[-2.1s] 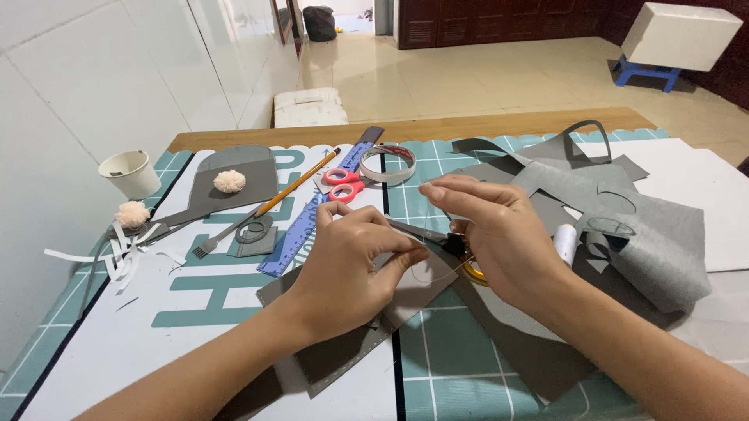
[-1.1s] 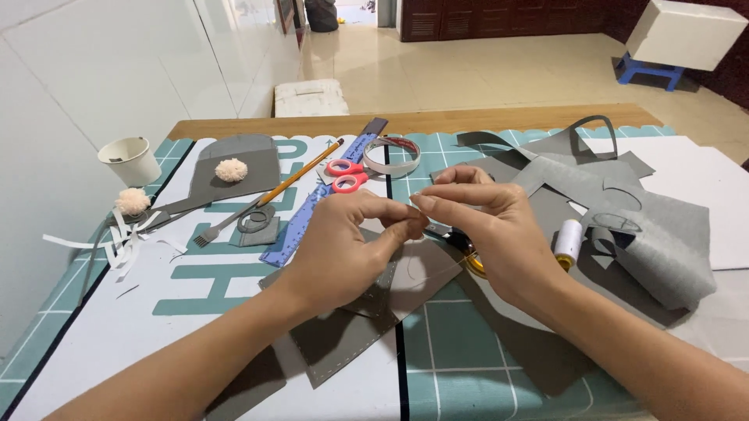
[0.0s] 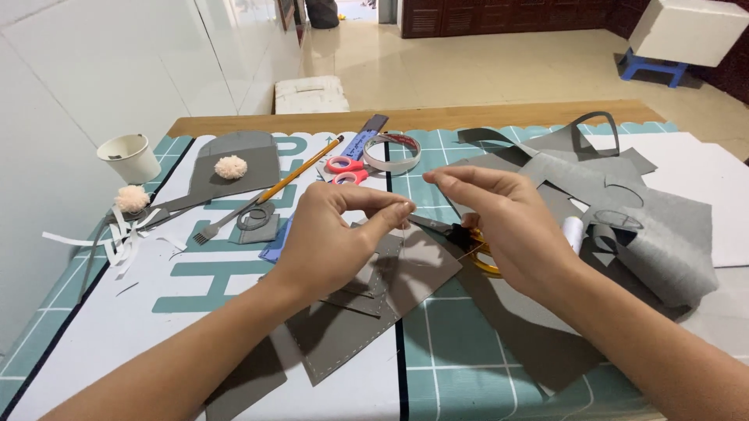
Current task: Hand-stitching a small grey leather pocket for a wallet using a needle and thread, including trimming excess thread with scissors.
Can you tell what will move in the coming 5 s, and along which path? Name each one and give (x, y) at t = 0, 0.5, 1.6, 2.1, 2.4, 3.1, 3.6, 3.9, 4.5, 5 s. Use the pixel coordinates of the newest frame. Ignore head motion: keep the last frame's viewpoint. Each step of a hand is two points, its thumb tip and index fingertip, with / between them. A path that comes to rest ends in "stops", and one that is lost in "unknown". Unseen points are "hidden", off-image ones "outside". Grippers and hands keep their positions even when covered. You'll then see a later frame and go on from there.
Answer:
sewing needle with white thread: (417, 203) (406, 212) (402, 208) (412, 211) (412, 212) (421, 199) (404, 217) (411, 211) (413, 206) (412, 204)
left hand: (409, 208)/(416, 208) (401, 199)/(407, 206) (395, 206)/(400, 213) (393, 207)/(402, 206) (409, 206)/(410, 194) (388, 192)/(394, 201) (394, 190)/(402, 205) (403, 198)/(410, 182) (396, 199)/(409, 180) (404, 204)/(409, 206)
right hand: (438, 178)/(422, 180) (419, 205)/(416, 216) (415, 198)/(398, 209) (426, 201)/(418, 203) (418, 208)/(410, 223) (440, 201)/(422, 195) (412, 223)/(397, 216) (422, 209)/(409, 209) stops

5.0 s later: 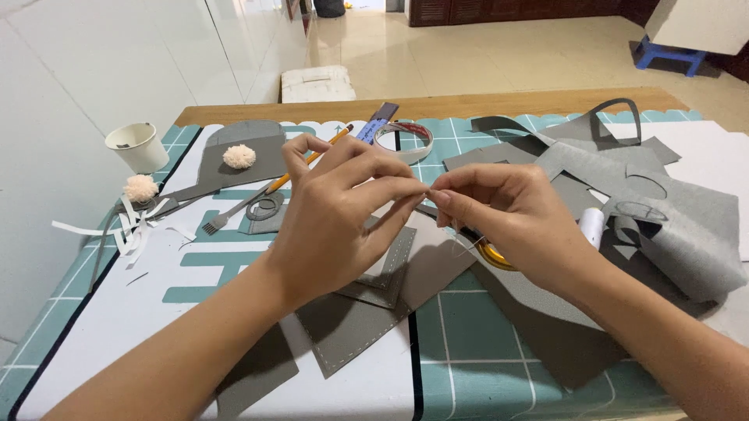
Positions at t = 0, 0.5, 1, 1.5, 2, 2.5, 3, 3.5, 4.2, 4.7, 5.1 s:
sewing needle with white thread: (427, 194) (424, 195) (424, 202) (428, 196) (422, 190) (426, 195) (438, 209) (439, 210) (443, 212) stops
left hand: (419, 194)/(425, 195) (414, 191)/(412, 204) (414, 194)/(412, 208) (427, 200)/(418, 201) (411, 181)/(411, 190) (411, 183)/(415, 160) (444, 223)/(445, 234) (442, 239)/(445, 243) (444, 251)/(453, 257) (447, 264)/(441, 279) (442, 260)/(438, 275)
right hand: (437, 196)/(423, 200) (434, 198)/(423, 189) (431, 206)/(422, 212) (439, 200)/(423, 205) (439, 194)/(425, 191) (436, 196)/(424, 189) (435, 198)/(423, 191) (440, 190)/(432, 183) (441, 191)/(432, 183) (443, 192)/(436, 181) (445, 191)/(441, 181)

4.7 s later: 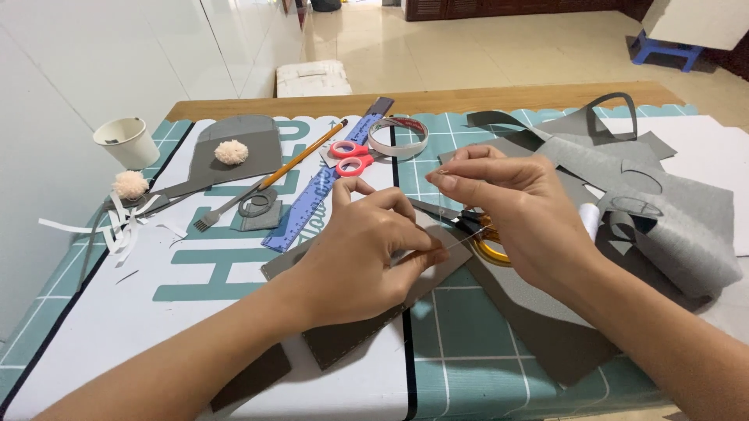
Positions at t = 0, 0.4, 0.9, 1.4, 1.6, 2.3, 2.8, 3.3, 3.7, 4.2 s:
sewing needle with white thread: (440, 208) (440, 208) (446, 188) (423, 211) (418, 213) (414, 216) (413, 218) (412, 212) (422, 216) (423, 214)
left hand: (443, 260)/(436, 275) (437, 256)/(433, 271) (452, 269)/(454, 221) (424, 194)/(430, 193) (422, 201)/(428, 201) (420, 196)/(421, 208) (416, 196)/(413, 211) (417, 187)/(418, 203) (425, 218)/(392, 180) (420, 221)/(380, 210)
right hand: (438, 187)/(431, 175) (440, 186)/(436, 175) (451, 173)/(443, 169) (424, 208)/(416, 202) (421, 216)/(409, 210) (416, 222)/(405, 216) (420, 218)/(407, 216) (420, 216)/(407, 208) (427, 207)/(416, 200) (430, 196)/(424, 190)

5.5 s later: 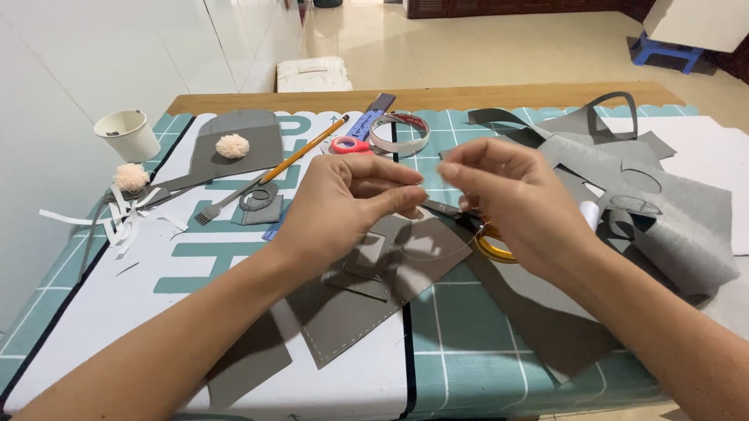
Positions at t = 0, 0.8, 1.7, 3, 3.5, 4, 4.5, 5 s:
orange-handled scissors: (466, 219) (463, 218) (460, 221) (417, 185) (418, 185) (418, 186) (418, 184) (439, 166)
sewing needle with white thread: (423, 214) (400, 200) (376, 207) (349, 241) stops
left hand: (424, 197)/(421, 184) (410, 180)/(408, 183) (395, 161)/(391, 169) (370, 145)/(377, 151) (370, 144)/(376, 151) (370, 144)/(376, 152) (370, 146)/(378, 155) (371, 144)/(381, 156)
right hand: (443, 172)/(444, 172) (473, 219)/(467, 213) (478, 237)/(478, 237) (414, 207)/(404, 172) (418, 206)/(404, 175) (417, 206)/(408, 174) (420, 204)/(410, 177) (430, 189)/(431, 155)

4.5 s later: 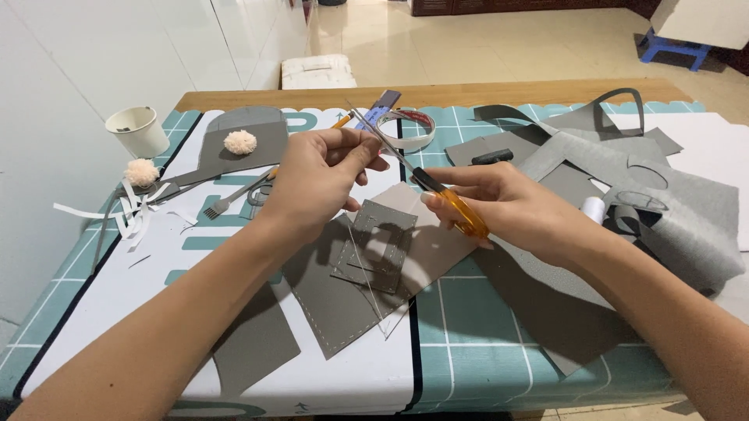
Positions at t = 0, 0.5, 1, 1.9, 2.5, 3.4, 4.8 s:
orange-handled scissors: (427, 180) (448, 162) (441, 191) stops
stitched grey leather wallet panel with pocket: (373, 263) (373, 263) (373, 263) (373, 263) (373, 263) (373, 263) (373, 227)
sewing needle with white thread: (355, 240) (355, 240) (355, 240) (421, 189) (433, 188) (572, 57) (451, 179)
left hand: (380, 142)/(387, 151) (381, 140)/(390, 152) (396, 155)/(407, 157) (344, 80)/(333, 111) (309, 70)/(306, 96) (386, 227)/(350, 204) (413, 185)/(414, 170)
right hand: (429, 199)/(418, 173) (439, 184)/(439, 152) (453, 198)/(451, 160) (428, 194)/(424, 220) (448, 182)/(436, 192) (578, 58)/(574, 63) (451, 184)/(465, 202)

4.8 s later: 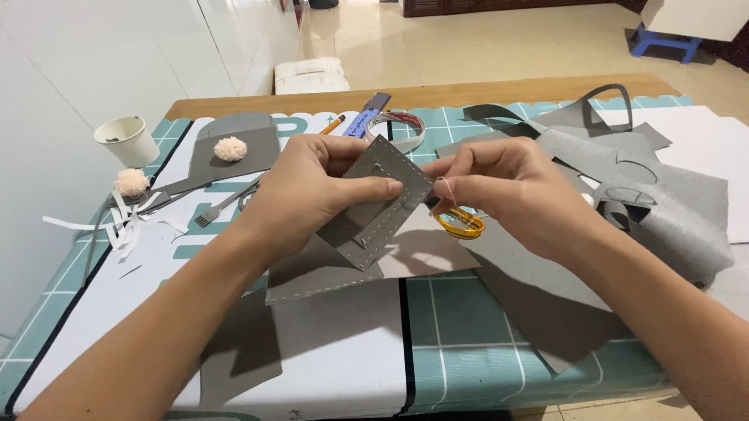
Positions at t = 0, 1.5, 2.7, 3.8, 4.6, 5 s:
stitched grey leather wallet panel with pocket: (363, 232) (371, 246) (403, 213) (386, 216) (384, 223) (364, 225)
sewing needle with white thread: (440, 181) (423, 212) (432, 190) (419, 189) (474, 133) (502, 90)
left hand: (402, 188)/(403, 173) (397, 221)/(376, 231) (401, 200)/(413, 183) (387, 207)/(409, 183) (400, 205)/(379, 226) (378, 206)/(380, 103)
right hand: (440, 186)/(455, 204) (428, 215)/(440, 230) (430, 185)/(421, 184) (425, 187)/(425, 191) (501, 102)/(503, 105) (518, 102)/(500, 93)

